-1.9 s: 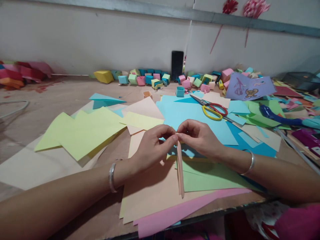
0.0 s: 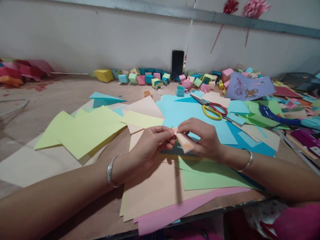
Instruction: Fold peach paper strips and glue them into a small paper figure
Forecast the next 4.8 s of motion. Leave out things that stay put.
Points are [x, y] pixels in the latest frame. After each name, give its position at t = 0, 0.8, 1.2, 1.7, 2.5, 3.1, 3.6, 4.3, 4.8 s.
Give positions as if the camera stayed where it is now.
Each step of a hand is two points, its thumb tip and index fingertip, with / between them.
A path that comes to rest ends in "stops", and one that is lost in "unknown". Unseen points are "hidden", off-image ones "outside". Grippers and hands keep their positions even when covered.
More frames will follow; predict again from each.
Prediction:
peach paper strip: [184, 141] [179, 109] [179, 107] [179, 105] [177, 109] [177, 109] [190, 116] [187, 130] [183, 155]
right hand: [181, 135]/[177, 137] [179, 131]/[182, 134] [179, 130]/[183, 132] [179, 128]/[183, 129] [177, 131]/[180, 128] [179, 134]/[178, 127] [176, 138]/[178, 128] [181, 136]/[178, 136] [179, 137]/[176, 139]

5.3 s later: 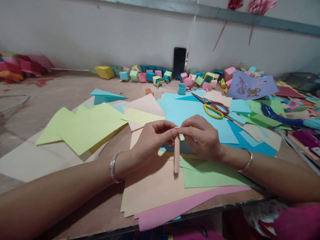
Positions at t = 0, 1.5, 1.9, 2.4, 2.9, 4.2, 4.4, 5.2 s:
peach paper strip: [177, 152] [178, 142] [171, 152] [182, 139] [184, 122] [177, 122] [181, 124] [182, 143]
left hand: [185, 131]/[182, 134] [178, 138]/[179, 139] [182, 135]/[179, 138] [182, 131]/[178, 132] [181, 132]/[179, 135] [183, 134]/[181, 137] [182, 135]/[181, 137] [180, 132]/[180, 132]
right hand: [184, 132]/[175, 134] [183, 136]/[184, 141] [183, 131]/[181, 135] [181, 133]/[177, 134] [181, 133]/[180, 133] [179, 134]/[180, 132] [181, 132]/[180, 133] [184, 133]/[178, 134]

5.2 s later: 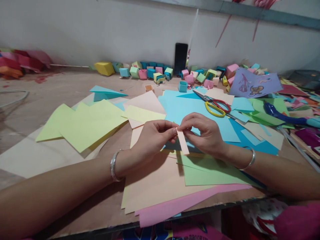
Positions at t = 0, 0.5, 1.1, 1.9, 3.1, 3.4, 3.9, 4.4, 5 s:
peach paper strip: [182, 141] [181, 141] [176, 146] [176, 152] [181, 126] [181, 126] [186, 126] [180, 124] [179, 123]
left hand: [181, 130]/[181, 130] [183, 131]/[182, 129] [183, 133]/[182, 132] [185, 139]/[178, 126] [183, 129]/[183, 131] [184, 130]/[182, 133] stops
right hand: [185, 130]/[179, 131] [186, 128]/[179, 130] [179, 129]/[181, 133] [182, 134]/[183, 139] [183, 130]/[181, 133] [183, 131]/[182, 132] [183, 131]/[183, 129] [183, 131]/[182, 133] [182, 133]/[187, 139]

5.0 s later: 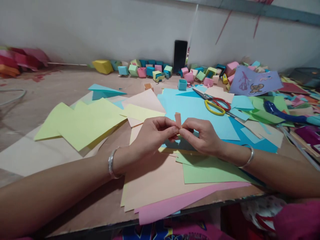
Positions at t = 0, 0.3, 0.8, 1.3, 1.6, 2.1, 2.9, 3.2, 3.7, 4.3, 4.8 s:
peach paper strip: [178, 121] [180, 125] [178, 131] [177, 134] [178, 132] [180, 140] [178, 125] [178, 125] [179, 125] [179, 129] [177, 130]
right hand: [181, 131]/[186, 137] [182, 128]/[182, 130] [185, 131]/[178, 131] [184, 128]/[180, 129] [180, 129]/[181, 130] [181, 132]/[183, 135] [182, 127]/[181, 129] [179, 127]/[182, 128] [178, 128]/[182, 126] [182, 130]/[182, 131] [185, 132]/[178, 135]

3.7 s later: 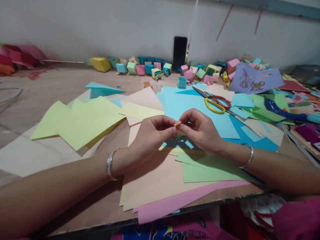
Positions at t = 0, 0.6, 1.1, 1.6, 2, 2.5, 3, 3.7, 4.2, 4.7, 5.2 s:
peach paper strip: [178, 124] [178, 128] [177, 129] [177, 126] [182, 130] [182, 131] [179, 121] [177, 110] [175, 127] [174, 122] [174, 121]
blue hot glue gun: [286, 115] [286, 115] [286, 115] [286, 115] [286, 115] [286, 115] [286, 115] [286, 115] [286, 115] [286, 115] [281, 106]
left hand: [184, 129]/[180, 127] [185, 130]/[180, 131] [184, 130]/[181, 131] [183, 127]/[179, 129] [189, 130]/[182, 132] [189, 129]/[179, 134] [183, 126]/[183, 120] [176, 126]/[167, 103] [180, 130]/[181, 127] [180, 127]/[174, 122] [180, 125]/[174, 121]
right hand: [177, 127]/[182, 124] [182, 129]/[182, 130] [184, 131]/[177, 134] [178, 130]/[180, 130] [184, 132]/[188, 139] [184, 132]/[188, 137] [181, 121]/[182, 126] [185, 111]/[182, 110] [175, 126]/[176, 115] [296, 86]/[285, 87] [286, 112]/[288, 107]

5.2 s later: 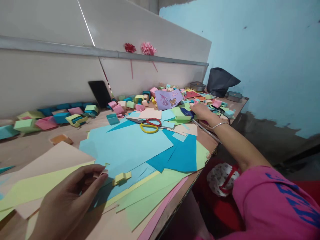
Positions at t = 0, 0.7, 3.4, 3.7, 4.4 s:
peach paper strip: [102, 173] [106, 172] [95, 175] stops
blue hot glue gun: [189, 113] [204, 88] hidden [141, 158] [141, 156]
left hand: [109, 175]/[104, 173] [110, 176]/[103, 173] [99, 173]/[95, 167] [100, 172]/[96, 167] [101, 170]/[93, 172]
right hand: [194, 115]/[193, 111] [194, 96]/[194, 94] unknown

